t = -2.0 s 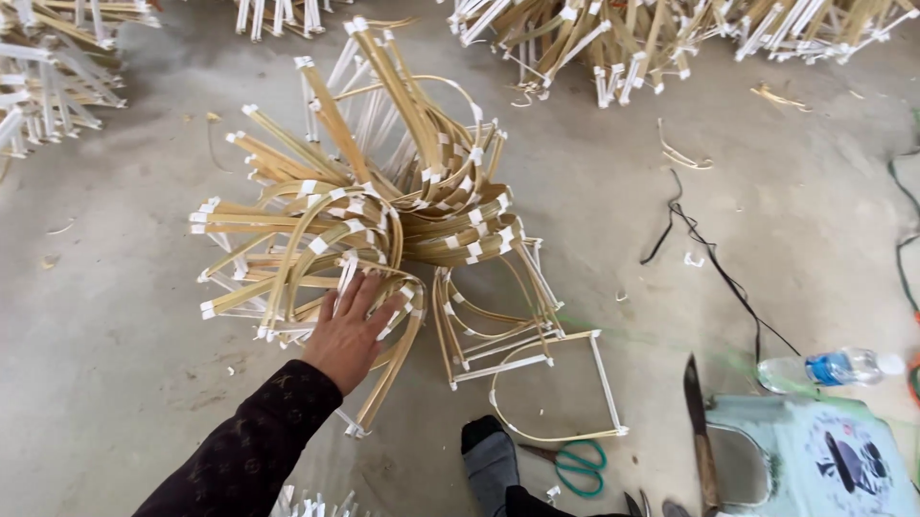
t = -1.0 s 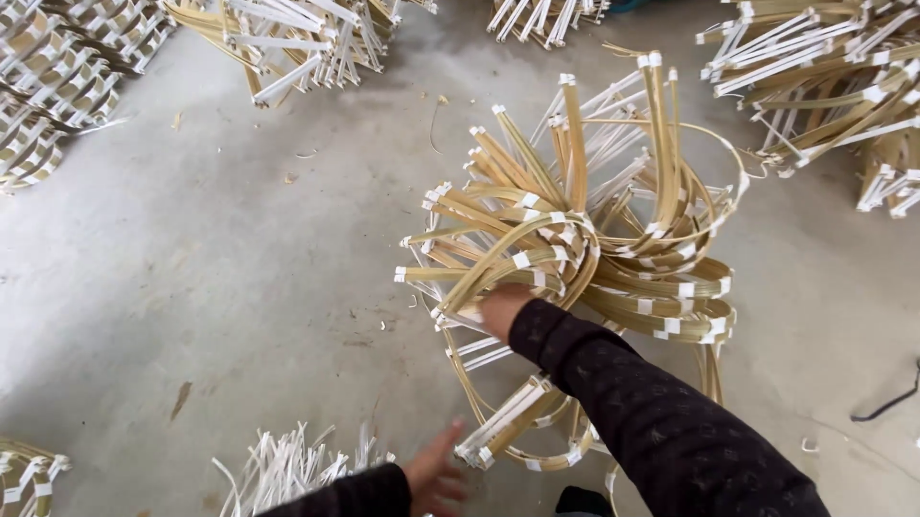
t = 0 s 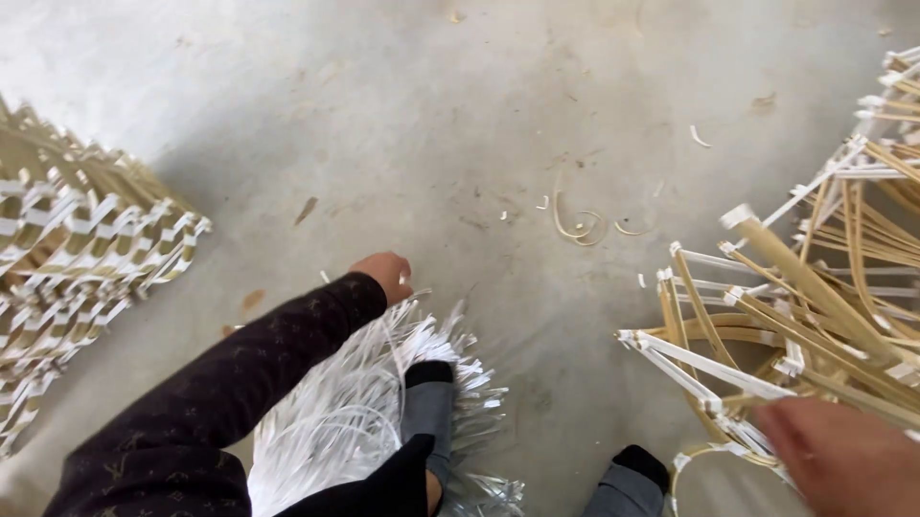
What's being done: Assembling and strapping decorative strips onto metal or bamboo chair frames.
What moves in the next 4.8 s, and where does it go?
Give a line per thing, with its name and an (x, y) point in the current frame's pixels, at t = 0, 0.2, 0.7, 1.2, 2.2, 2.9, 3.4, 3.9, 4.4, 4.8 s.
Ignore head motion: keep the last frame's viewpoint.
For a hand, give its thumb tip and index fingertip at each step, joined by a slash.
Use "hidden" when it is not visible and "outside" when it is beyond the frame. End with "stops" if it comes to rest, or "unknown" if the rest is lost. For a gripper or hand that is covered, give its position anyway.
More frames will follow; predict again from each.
white plastic tying strip: hidden (396, 313) (463, 385) (477, 400) (537, 271) (508, 287) (550, 264) (525, 286) (538, 323) (553, 297)
bamboo arch frame: hidden hidden hidden hidden hidden (803, 324) (586, 272) (540, 351) (513, 311) (536, 299)
left hand: (407, 290)/(405, 278) (399, 325)/(385, 315) (457, 355)/(461, 353) (461, 349)/(473, 343) (569, 369)/(607, 245) (491, 269)/(484, 274) (510, 229)/(515, 271) (498, 279)/(504, 314) (490, 274)/(483, 286) (495, 279)/(494, 239)
right hand: (762, 418)/(770, 413) (630, 426)/(624, 387) (526, 372)/(516, 346) (479, 369)/(468, 368) (637, 297)/(612, 286) (794, 311)/(799, 304) (691, 342)/(689, 322) (651, 285)/(659, 235) (635, 389)/(634, 406) (721, 308)/(739, 285)

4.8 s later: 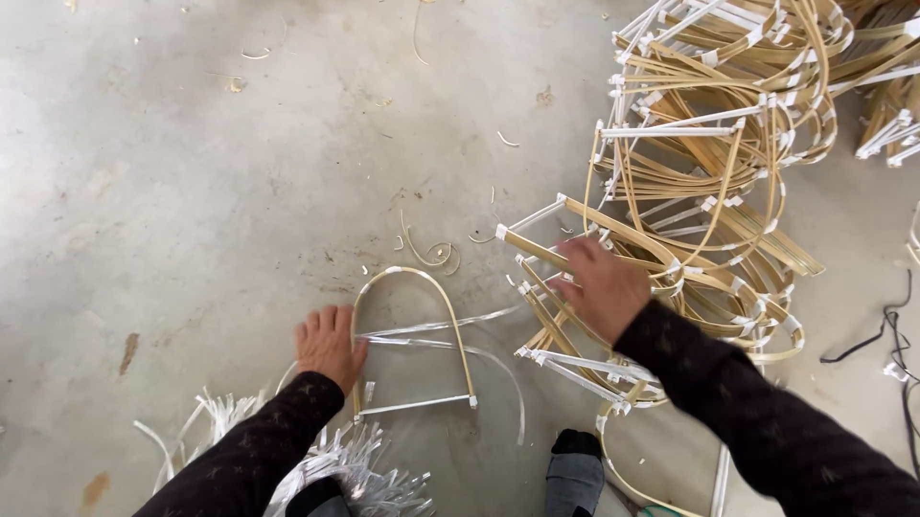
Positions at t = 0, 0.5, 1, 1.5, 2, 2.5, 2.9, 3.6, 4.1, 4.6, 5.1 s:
bamboo arch frame: (611, 266) (441, 243) (412, 339) (414, 318) stops
bamboo arch frame: hidden (597, 146) (591, 142) (599, 170) (442, 412) (444, 406) (470, 400) outside (408, 484) outside outside
left hand: (364, 343)/(345, 306) (364, 323)/(361, 315) (368, 354)/(358, 327) (366, 333)/(347, 308) (467, 349)/(499, 331) (423, 352)/(432, 337) (457, 363)/(463, 349) (512, 446)/(527, 431) (503, 483)/(537, 455) (508, 466)/(523, 453) (514, 475)/(521, 469)
right hand: (552, 287)/(557, 261) (517, 281)/(511, 270) (598, 207)/(581, 193) (590, 217)/(588, 214) (525, 466)/(517, 459) outside outside outside/(659, 491) outside/(670, 463) (623, 514)/(632, 471) outside/(633, 473)

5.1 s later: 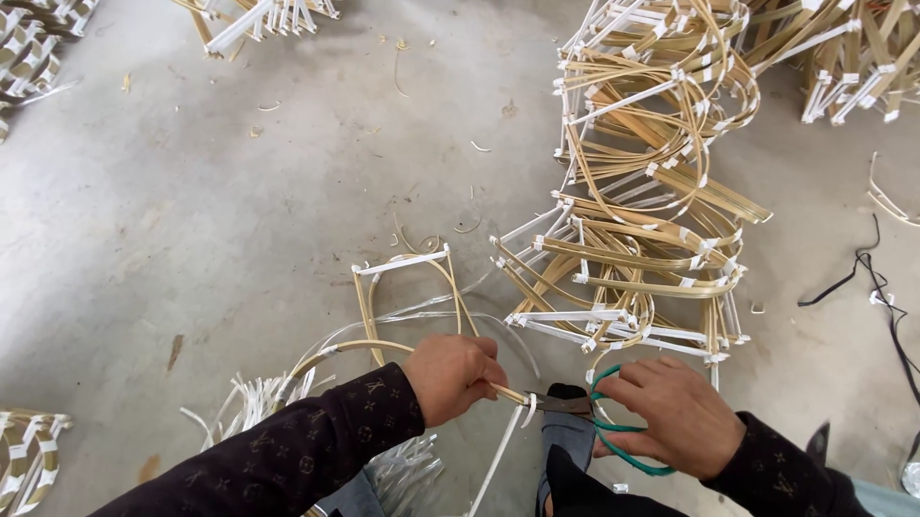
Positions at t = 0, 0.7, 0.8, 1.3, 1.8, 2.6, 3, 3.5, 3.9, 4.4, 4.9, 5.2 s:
bamboo arch frame: (402, 424) (391, 447) (388, 447) (456, 362) (405, 320) (414, 326) (421, 322) (421, 322) hidden hidden hidden hidden
bamboo arch frame: hidden hidden hidden hidden hidden (616, 249) (608, 211) (402, 292) (413, 312) stops
bamboo arch frame: hidden hidden hidden hidden hidden hidden hidden hidden (562, 245) (395, 307) (423, 317) (425, 311)
small bunch of bamboo arch frames: hidden hidden hidden hidden hidden hidden hidden hidden hidden hidden (555, 278) (538, 169)
left hand: (492, 396)/(498, 392) (459, 360)/(469, 348) (454, 350)/(462, 341) (391, 310)/(382, 292) (352, 301)/(342, 283) (373, 360)/(358, 335) (384, 364)/(369, 335) (351, 296)/(370, 301) (381, 343)/(371, 325) (340, 310)/(360, 317) (374, 335)/(368, 303) (375, 322)/(359, 295)
right hand: (597, 451)/(596, 391) (631, 454)/(627, 437) (632, 445)/(627, 428) (524, 319)/(515, 308) (458, 298)/(457, 291) (575, 281)/(578, 250) (601, 202)/(605, 191) (454, 245)/(454, 242) (522, 263)/(521, 234) (464, 302)/(453, 300) (526, 304)/(540, 298) (551, 181)/(550, 185)

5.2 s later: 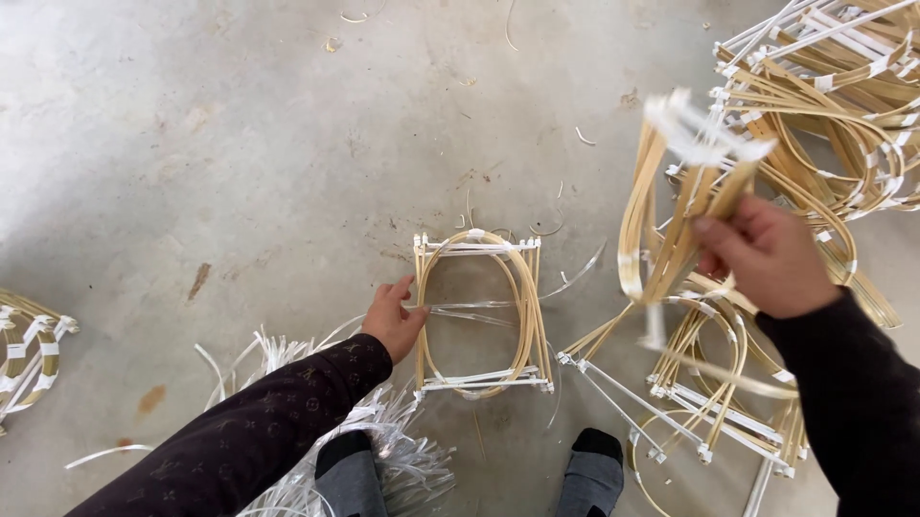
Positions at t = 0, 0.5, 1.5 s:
small bunch of bamboo arch frames: (683, 208) (573, 217) (474, 315)
left hand: (425, 311)/(411, 274) (586, 269)/(597, 241) (477, 427)/(497, 415)
right hand: (697, 231)/(689, 231) (588, 282)/(571, 264) (591, 243)/(590, 234)

